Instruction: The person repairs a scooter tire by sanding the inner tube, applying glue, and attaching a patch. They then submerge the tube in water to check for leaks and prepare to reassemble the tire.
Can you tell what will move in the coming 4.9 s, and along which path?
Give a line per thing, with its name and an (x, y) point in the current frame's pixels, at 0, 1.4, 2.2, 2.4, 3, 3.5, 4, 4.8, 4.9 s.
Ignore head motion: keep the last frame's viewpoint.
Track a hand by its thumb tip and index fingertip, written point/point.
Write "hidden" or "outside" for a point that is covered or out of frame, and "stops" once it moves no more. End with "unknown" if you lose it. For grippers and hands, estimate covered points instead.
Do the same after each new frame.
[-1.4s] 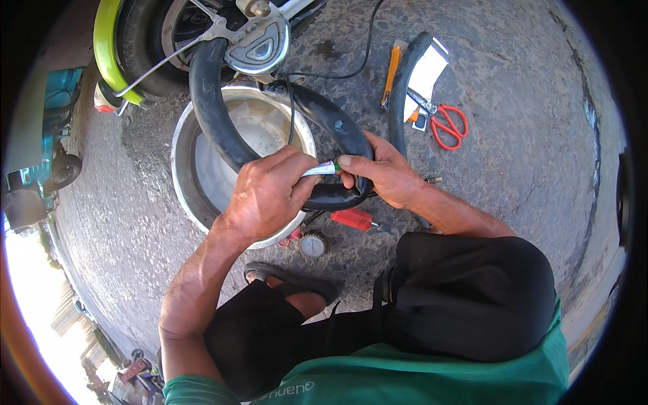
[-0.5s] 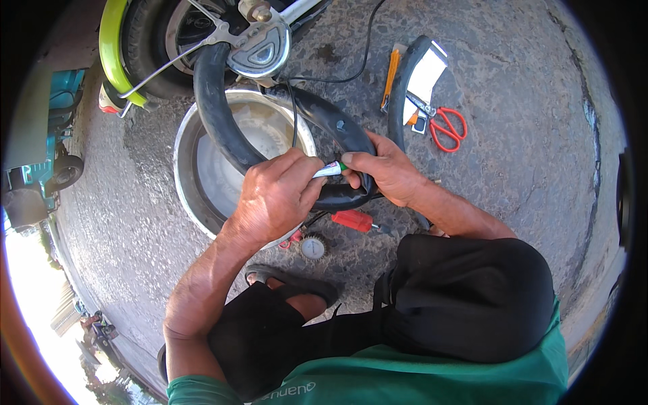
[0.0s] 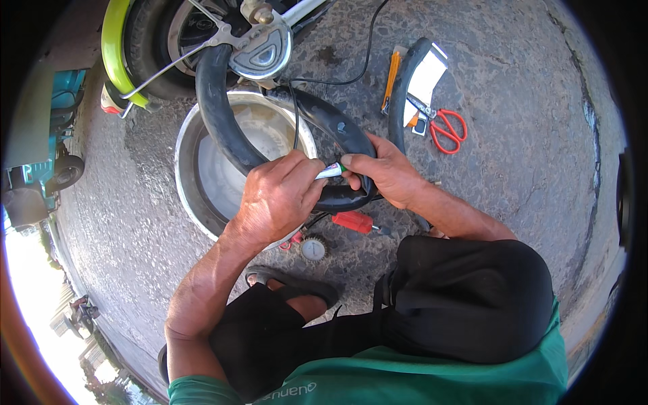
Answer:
glue tube with green cap: (329, 171) (334, 148) (315, 166) (298, 134) (307, 128) (309, 127) (314, 129) (294, 120) (292, 119)
black rubber inner tube: (335, 124) (320, 113) (333, 127) (333, 125) (330, 120) (329, 121) (329, 120) (331, 128) (331, 128)
left hand: (319, 179)/(321, 170) (334, 157)/(333, 147) (326, 177)/(317, 167) (313, 145)/(300, 143) (320, 137)/(309, 133) (323, 141)/(313, 135) (327, 143)/(316, 133) (307, 131)/(297, 126) (306, 131)/(296, 126)
right hand: (344, 162)/(342, 155) (341, 163)/(343, 158) (338, 166)/(344, 158) (338, 170)/(346, 162) (340, 173)/(347, 153) (339, 177)/(349, 146) stops

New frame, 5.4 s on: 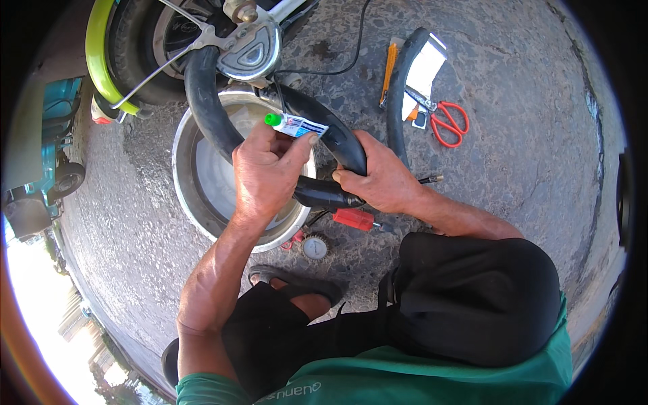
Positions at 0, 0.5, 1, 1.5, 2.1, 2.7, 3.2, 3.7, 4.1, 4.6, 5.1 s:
glue tube with green cap: (297, 126) (288, 123) (303, 137) (294, 126) (304, 136) (305, 133) (300, 119) (308, 125) (314, 128) (320, 137) (309, 135)
black rubber inner tube: (331, 127) (332, 127) (332, 124) (334, 128) (332, 123) (329, 120) (332, 130) (324, 119) (323, 116) (323, 118) (327, 121)
left hand: (309, 136)/(297, 132) (303, 131)/(292, 127) (311, 143)/(302, 133) (305, 135)/(295, 125) (317, 145)/(306, 135) (318, 143)/(307, 131) (314, 132)/(305, 124) (315, 136)/(304, 127) (324, 142)/(311, 133) (323, 149)/(314, 137) (318, 146)/(308, 135)

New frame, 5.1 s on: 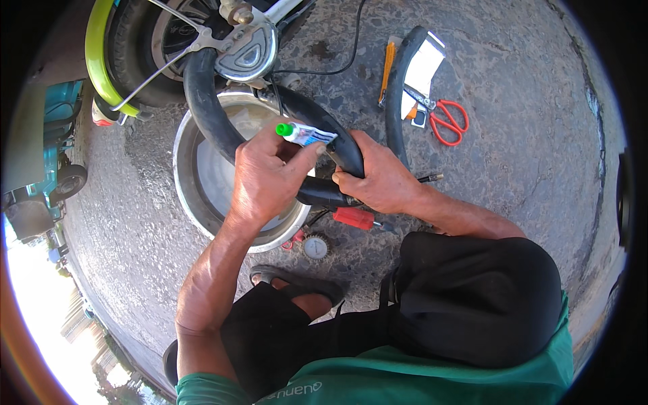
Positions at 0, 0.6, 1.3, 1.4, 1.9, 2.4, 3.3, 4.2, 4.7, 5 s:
glue tube with green cap: (307, 135) (292, 127) (286, 123) (287, 123) (292, 126) (313, 142) (282, 114) (284, 113) (290, 115) (319, 133)
black rubber inner tube: (325, 120) (328, 121) (330, 126) (330, 126) (333, 127) (330, 123) (327, 126) (328, 126) (329, 130) (315, 111)
left hand: (316, 145)/(306, 135) (306, 138)/(295, 129) (299, 130)/(290, 125) (300, 129)/(290, 125) (304, 135)/(296, 129) (322, 151)/(314, 143) (298, 124)/(288, 121) (301, 125)/(289, 123) (305, 125)/(293, 126) (328, 144)/(317, 141)

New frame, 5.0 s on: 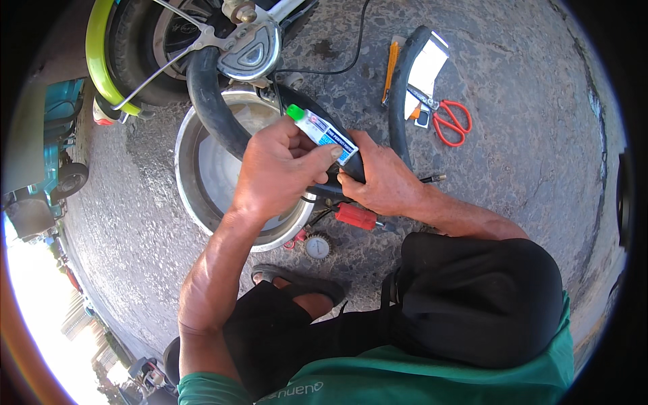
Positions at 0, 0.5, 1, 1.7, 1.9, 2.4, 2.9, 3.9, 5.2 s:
glue tube with green cap: (323, 134) (287, 116) (310, 132) (348, 236) (364, 234) (368, 220) (382, 220) stops
black rubber inner tube: (318, 110) (331, 126) (329, 119) (333, 121) (332, 119) (327, 118) (318, 135) (313, 131) (294, 137)
left hand: (331, 145)/(320, 141) (299, 126)/(290, 124) (322, 143)/(312, 140) (347, 251)/(348, 236) (357, 248)/(354, 235) (362, 231)/(364, 219) (363, 230)/(362, 213) (358, 253)/(361, 228) (183, 170)/(171, 152)
right hand: (344, 176)/(348, 139) (341, 176)/(346, 148) (342, 175)/(347, 148) (344, 170)/(344, 151) (343, 168)/(343, 149) (342, 173)/(337, 147) (335, 184)/(327, 159) (336, 189)/(329, 167) (360, 146)/(355, 135)

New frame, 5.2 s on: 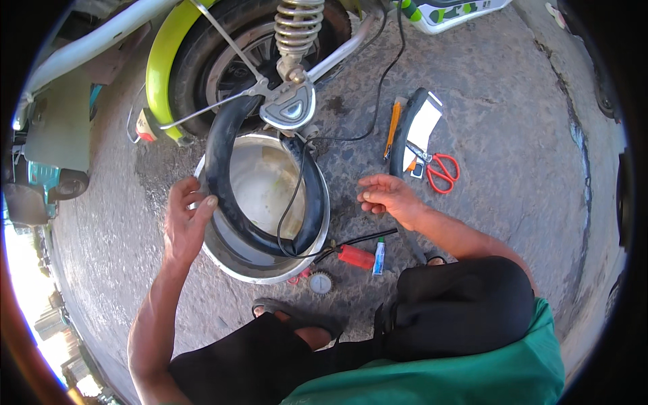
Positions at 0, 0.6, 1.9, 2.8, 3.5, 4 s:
black rubber inner tube: (313, 182) (340, 174) (334, 177) (315, 190) (306, 191) (309, 193)
thin black cable: (334, 139) (353, 127) (401, 94) stops
left hand: (213, 198)/(199, 179) (270, 202)/(272, 204) (253, 191)/(258, 194) (219, 164)/(235, 174) (233, 144)/(241, 157) (248, 128)/(252, 147)
right hand: (365, 194)/(360, 184) (362, 155)/(363, 145) (306, 97)/(305, 83) (317, 91)/(324, 80) (320, 93)/(328, 77) (325, 96)/(339, 91)

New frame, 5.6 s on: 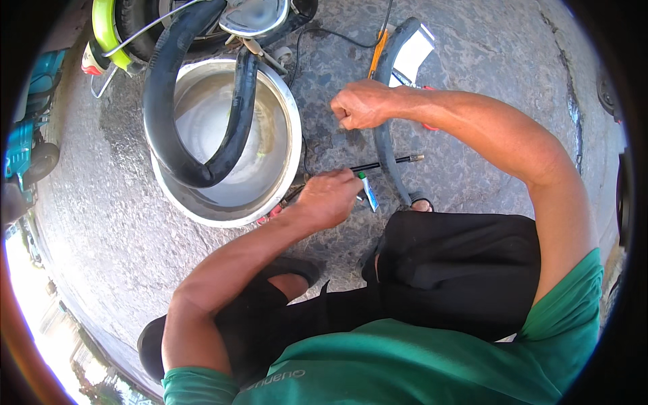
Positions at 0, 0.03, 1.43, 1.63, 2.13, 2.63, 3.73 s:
glue tube with green cap: (369, 192) (369, 192) (346, 28) (342, 32) stops
black rubber inner tube: (241, 111) (241, 111) (245, 104) (242, 99) (239, 95) stops
left hand: (353, 200)/(354, 192) (354, 202)/(356, 193) (298, 22)/(299, 25) (295, 7)/(299, 13) (304, 4)/(311, 14) stops
right hand: (349, 124)/(349, 119) (349, 124)/(349, 119) (332, 12)/(333, 22) (328, 18)/(329, 22) (322, 16)/(321, 20) stops

